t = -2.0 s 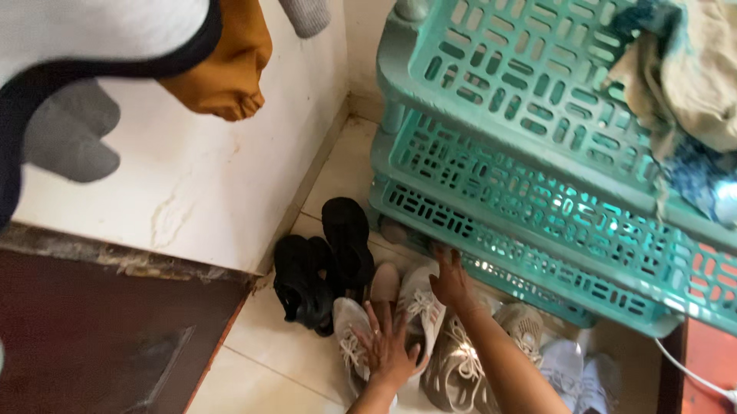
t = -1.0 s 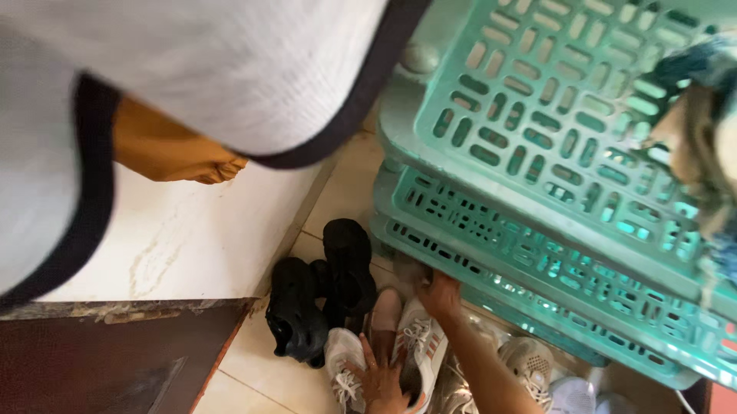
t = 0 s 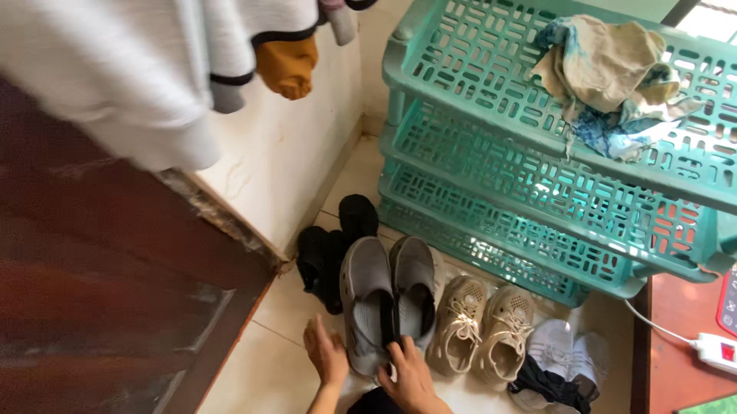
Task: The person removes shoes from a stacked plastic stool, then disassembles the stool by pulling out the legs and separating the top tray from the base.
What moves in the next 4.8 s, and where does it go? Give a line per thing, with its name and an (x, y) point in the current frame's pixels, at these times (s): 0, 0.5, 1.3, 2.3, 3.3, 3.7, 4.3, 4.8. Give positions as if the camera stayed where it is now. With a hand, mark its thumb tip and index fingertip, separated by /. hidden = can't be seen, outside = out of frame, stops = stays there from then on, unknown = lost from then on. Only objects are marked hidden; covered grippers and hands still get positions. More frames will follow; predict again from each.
pair of gray clogs: (388, 299) (357, 295) hidden hidden hidden hidden hidden hidden
teal tiered plastic rack: (553, 155) (553, 155) (553, 155) (557, 143) (645, 164) outside outside outside
left hand: (334, 331)/(317, 313) (365, 320)/(354, 298) (390, 184)/(360, 178) (415, 166)/(398, 148) (404, 157)/(396, 121) (379, 212)/(382, 162) (236, 361)/(271, 289) outside/(271, 354)
right hand: (382, 370)/(389, 347) (370, 353)/(374, 316) (727, 266)/(736, 266) (704, 199)/(690, 202) outside outside outside outside

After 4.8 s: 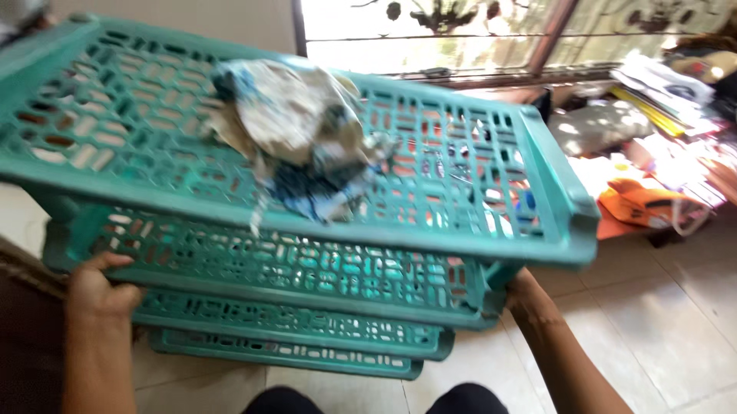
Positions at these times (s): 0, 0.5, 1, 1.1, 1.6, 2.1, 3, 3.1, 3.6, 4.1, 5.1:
teal tiered plastic rack: (299, 201) (318, 204) (401, 288) (418, 308) (469, 332) (473, 334) outside stops
blue-stained white rag: (299, 136) (299, 136) (299, 136) (299, 136) (299, 136) (299, 136) (501, 318) (498, 329) outside outside outside
left hand: (120, 261)/(117, 223) (164, 290)/(147, 257) (221, 389)/(202, 348) (231, 400)/(215, 356) (305, 395)/(296, 362) (309, 401)/(301, 370) (428, 339)/(400, 290) (427, 345)/(398, 294) (423, 348)/(380, 296) (402, 343)/(354, 291) (411, 337)/(379, 297)
right hand: (485, 256)/(473, 258) (500, 278)/(493, 276) (562, 316)/(554, 305) (584, 322)/(577, 309) (627, 355)/(619, 346) (642, 375)/(636, 362) (454, 325)/(463, 272) (452, 327)/(450, 292) (665, 405)/(658, 405) outside unknown

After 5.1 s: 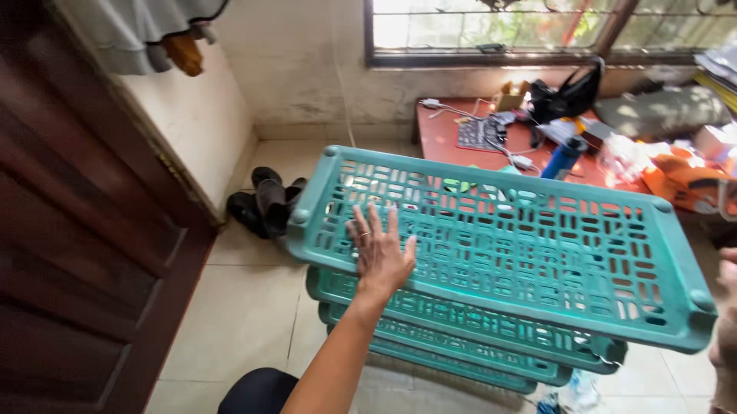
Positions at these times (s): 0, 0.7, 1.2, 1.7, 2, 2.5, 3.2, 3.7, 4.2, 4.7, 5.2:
teal tiered plastic rack: (489, 265) (489, 265) (492, 255) (466, 252) (458, 250) (449, 252) (448, 250) (440, 256) (438, 254) (441, 255) (447, 251)
left hand: (408, 236)/(389, 205) (298, 239)/(312, 220) (328, 262)/(330, 236) (349, 259)/(344, 236) (355, 258)/(349, 245) (355, 260)/(350, 254) (356, 259)/(351, 257) (343, 260)/(338, 259) (350, 262)/(345, 258) (355, 263)/(349, 263) (353, 266)/(351, 254)

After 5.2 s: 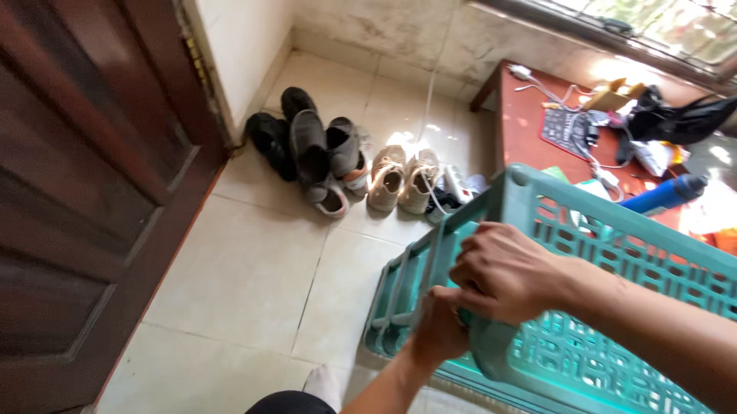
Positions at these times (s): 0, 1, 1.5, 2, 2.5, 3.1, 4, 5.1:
teal tiered plastic rack: (576, 305) (634, 313) (613, 325) (604, 312) (603, 313) (572, 296) (565, 299) (599, 306)
left hand: (491, 318)/(492, 302) (500, 317)/(499, 304) (448, 306)/(470, 276) (505, 200)/(499, 200) (509, 202)/(499, 198) (468, 233)/(468, 207) (494, 325)/(486, 325) (485, 294)/(497, 321)
right hand: (449, 295)/(483, 291) (472, 304)/(503, 300) (479, 186)/(503, 180) (487, 184)/(500, 183) (488, 187)/(500, 184) (504, 190)/(503, 174) (487, 395)/(498, 357) (512, 392)/(527, 355)

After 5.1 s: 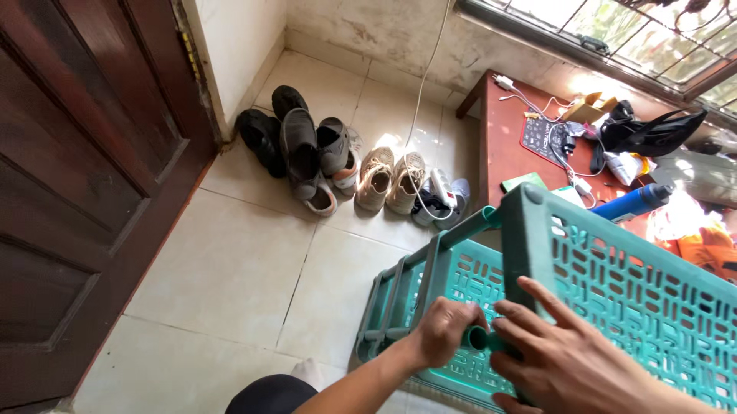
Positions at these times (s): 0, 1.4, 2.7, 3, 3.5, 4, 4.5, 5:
teal tiered plastic rack: (576, 316) outside (655, 410) outside (681, 376) (676, 365) (683, 374) (705, 389)
left hand: (470, 302)/(480, 328) outside outside outside outside outside outside outside
right hand: (492, 398)/(508, 362) outside outside outside outside/(635, 406) outside outside outside

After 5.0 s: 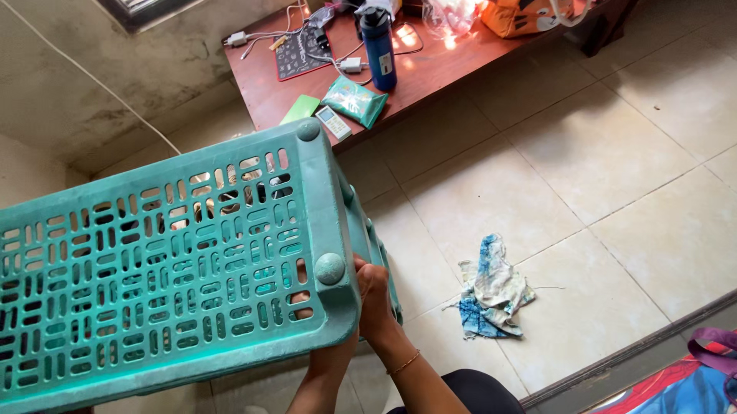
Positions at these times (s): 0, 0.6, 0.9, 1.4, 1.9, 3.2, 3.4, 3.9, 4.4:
teal tiered plastic rack: (173, 276) (155, 288) (170, 273) (192, 255) (171, 275) (211, 258) (212, 254) (214, 257) (203, 273)
left hand: (361, 276)/(337, 258) (408, 381)/(382, 330) (363, 294)/(323, 266) (362, 289)/(327, 270) (350, 332)/(376, 263) (335, 136)/(319, 138) (332, 131)/(321, 137) (332, 137)/(319, 146) (327, 169)/(315, 173)
right hand: (355, 267)/(334, 276) (330, 284)/(340, 282) (332, 288)/(338, 279) (327, 289)/(335, 268) (325, 285)/(339, 257) (328, 171)/(335, 149) (310, 158)/(315, 159) (311, 165)/(320, 172) (308, 189)/(318, 192)

